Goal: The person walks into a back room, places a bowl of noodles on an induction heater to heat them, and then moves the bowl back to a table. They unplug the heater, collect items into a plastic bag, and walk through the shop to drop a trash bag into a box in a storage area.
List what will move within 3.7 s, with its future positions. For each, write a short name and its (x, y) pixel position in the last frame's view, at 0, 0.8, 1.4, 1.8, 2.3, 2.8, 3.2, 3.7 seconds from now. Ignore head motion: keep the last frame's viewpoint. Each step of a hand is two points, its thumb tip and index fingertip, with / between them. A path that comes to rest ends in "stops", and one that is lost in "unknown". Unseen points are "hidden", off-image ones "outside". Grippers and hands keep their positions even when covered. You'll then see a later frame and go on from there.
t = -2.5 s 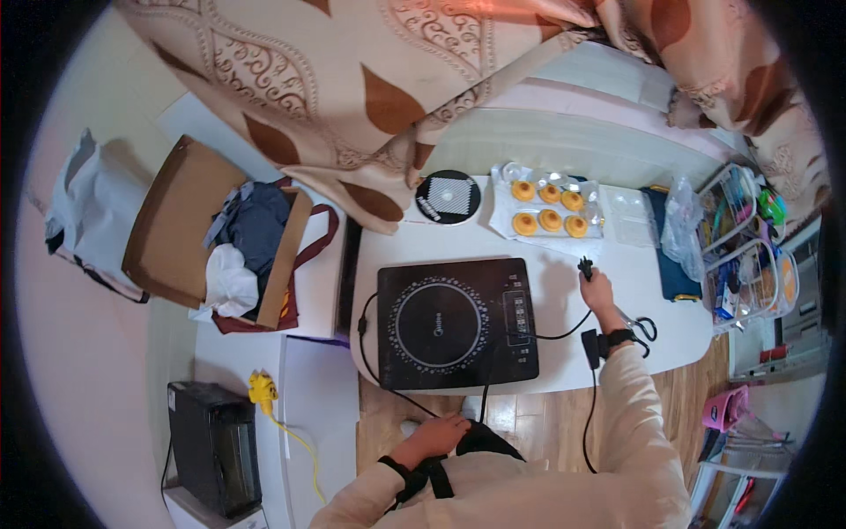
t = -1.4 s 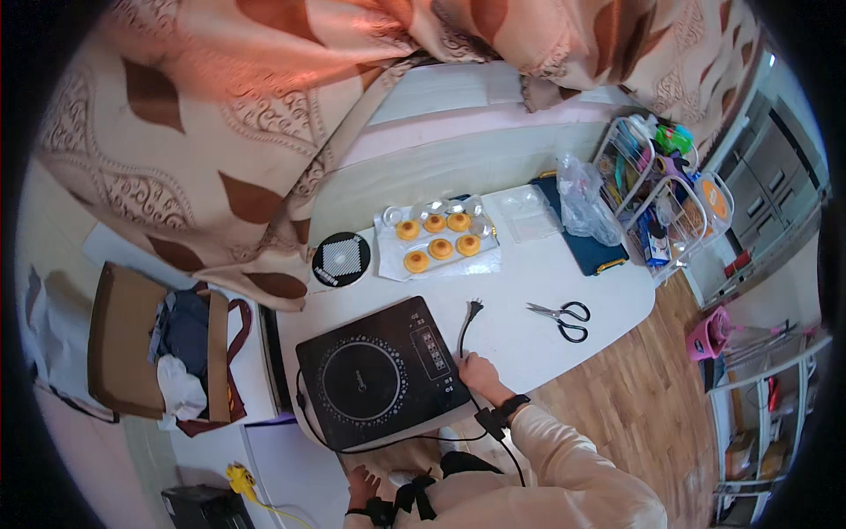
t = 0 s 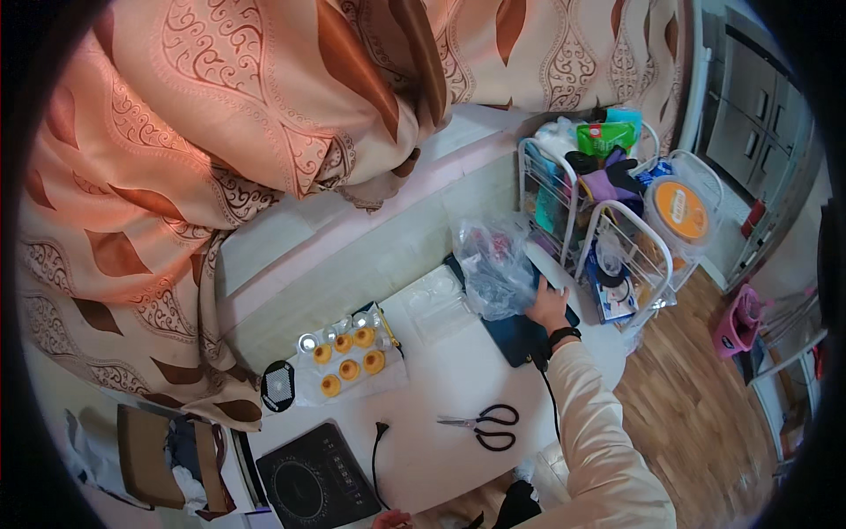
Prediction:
clear plastic bag with red print: (494, 264) (580, 417) (704, 517) (745, 494) (720, 362) (754, 286) (741, 218) (742, 152)
small white paper packet: hidden hidden (682, 477) (745, 441) (794, 398) (807, 318) (790, 238) (761, 189)
left hand: (392, 527)/(391, 511) (519, 448)/(533, 428) (660, 495)/(667, 484) (707, 482)/(710, 466) (707, 351)/(703, 338) (740, 280)/(738, 275) (735, 214)/(732, 211) (731, 162)/(727, 162)
right hand: (534, 307)/(542, 287) outside/(646, 523) (715, 504)/(713, 495) (735, 485)/(738, 475) (793, 407)/(792, 400) (806, 321)/(809, 319) (790, 240)/(792, 239) (764, 192)/(763, 187)

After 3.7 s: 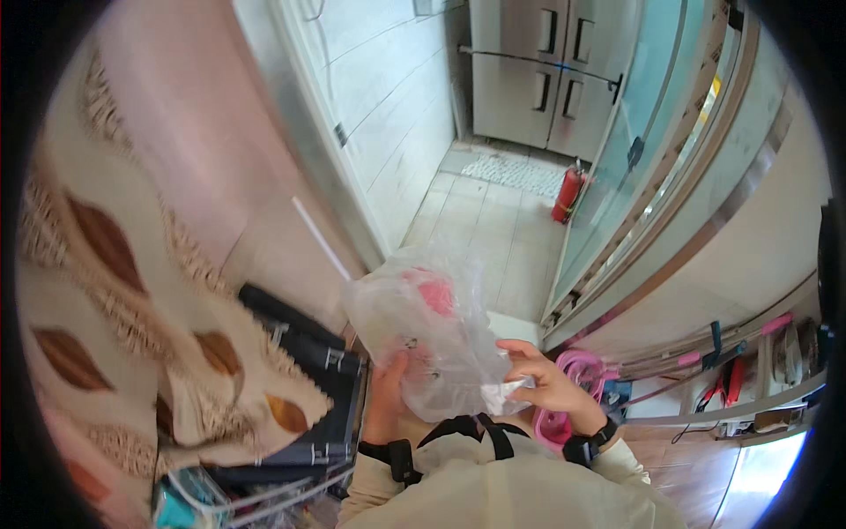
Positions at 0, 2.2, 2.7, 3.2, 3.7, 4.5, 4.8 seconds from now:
clear plastic bag with red print: (426, 331) (542, 107) (575, 103) (643, 127) (685, 149) (723, 181) (741, 187)
small white paper packet: (501, 394) (583, 126) (582, 163) (612, 184) (642, 217) (735, 243) (733, 254)
left hand: (404, 353)/(405, 337) (531, 97)/(534, 102) (587, 108)/(590, 114) (642, 121)/(644, 126) (691, 144)/(693, 149) (720, 169)/(720, 172) (740, 179)/(740, 182)
right hand: (515, 391)/(512, 379) (581, 124)/(584, 129) (582, 162)/(583, 165) (614, 183)/(615, 190) (644, 216)/(640, 220) (736, 242)/(735, 247) (735, 254)/(733, 257)

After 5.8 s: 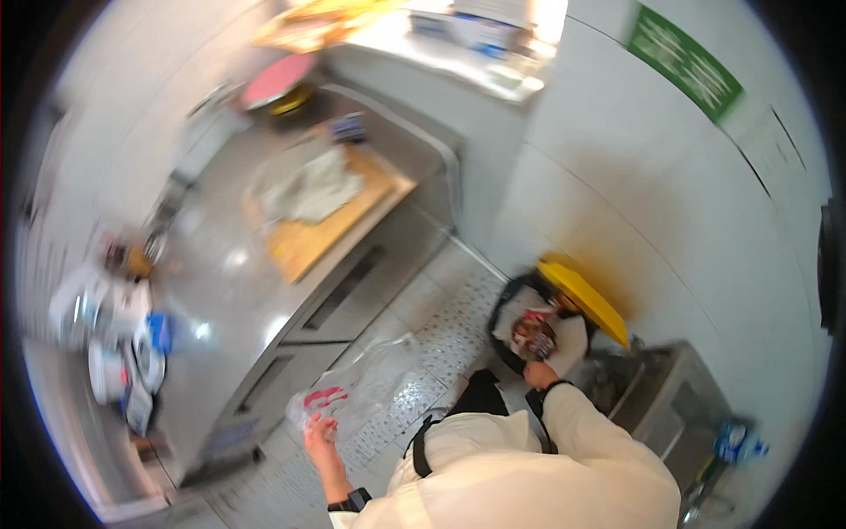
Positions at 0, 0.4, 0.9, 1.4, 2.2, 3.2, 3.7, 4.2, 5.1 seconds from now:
clear plastic bag with red print: (350, 393) (313, 466) (240, 524) (171, 455) (161, 470) stops
yellow pedal bin lid: (584, 299) (588, 277) stops
left hand: (314, 421)/(317, 414) (300, 478)/(301, 470) (251, 514)/(252, 505) outside outside/(222, 527) outside outside outside outside
right hand: (524, 371)/(528, 373) (476, 369)/(477, 360) (286, 493)/(242, 481) (167, 422)/(168, 422) (231, 453)/(230, 451) (201, 511)/(202, 510) outside outside unknown

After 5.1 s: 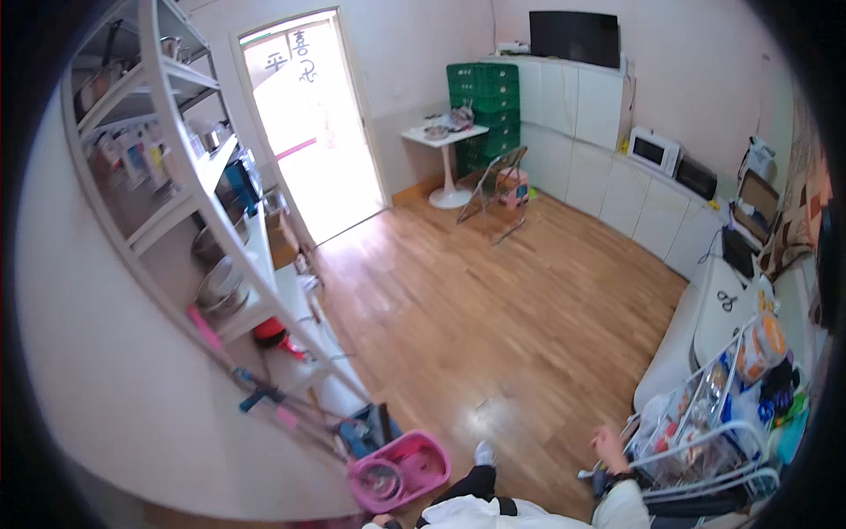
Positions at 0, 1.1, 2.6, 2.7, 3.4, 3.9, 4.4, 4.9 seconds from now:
left hand: (395, 510)/(397, 512) (429, 382)/(429, 382) outside outside unknown
right hand: (599, 435)/(596, 434) (595, 327)/(597, 328) outside outside outside outside (117, 488)/(120, 481) (108, 472)/(116, 471)

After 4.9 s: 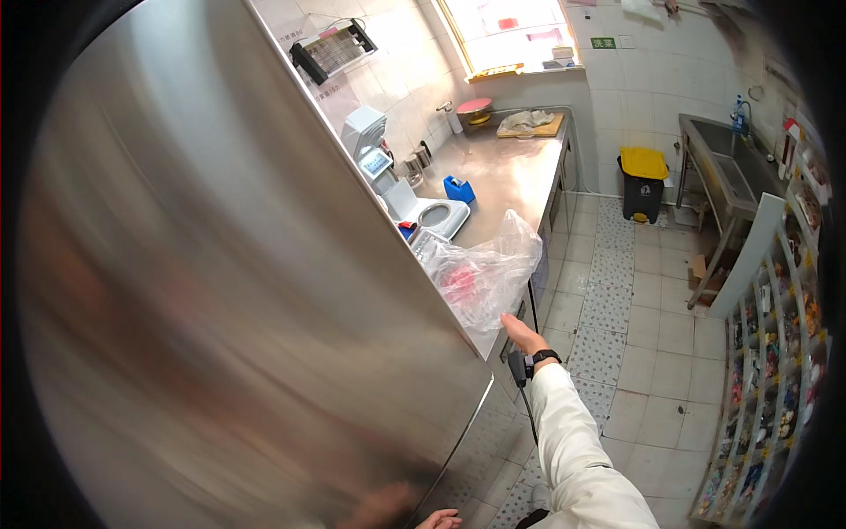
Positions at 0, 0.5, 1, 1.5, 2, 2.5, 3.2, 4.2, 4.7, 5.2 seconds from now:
clear plastic bag with red print: (484, 275) (598, 464) outside hidden hidden hidden hidden hidden hidden hidden
left hand: (455, 522)/(460, 513) outside/(493, 522) outside unknown
right hand: (504, 315)/(510, 314) (564, 524)/(542, 519) unknown

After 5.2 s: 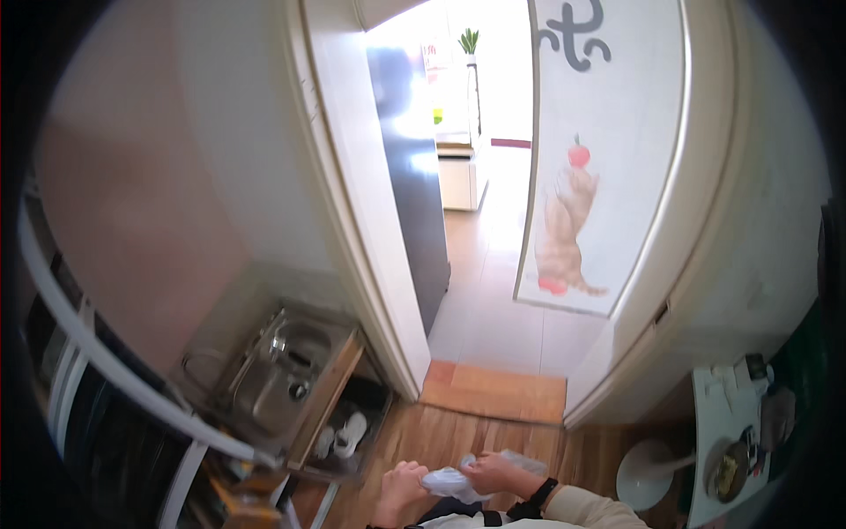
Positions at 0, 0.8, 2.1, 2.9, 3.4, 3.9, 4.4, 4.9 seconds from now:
clear plastic bag with red print: (463, 480) (449, 290) (416, 216) (348, 198) (302, 202) (269, 197) (243, 214) (222, 203)
white door curtain with cat print: (595, 172) (620, 210) hidden hidden hidden hidden hidden hidden
left hand: (432, 485)/(424, 477) (447, 298)/(439, 299) (427, 219)/(417, 226) (362, 195)/(356, 204) (315, 198)/(311, 206) (278, 194)/(273, 201) (251, 210)/(249, 215) (227, 201)/(223, 206)
right hand: (475, 481)/(469, 473) (570, 254)/(569, 246) (513, 201)/(514, 202) (426, 196)/(428, 199) (360, 189)/(362, 192) (339, 194)/(343, 196) (282, 193)/(284, 195) (285, 197)/(287, 197)

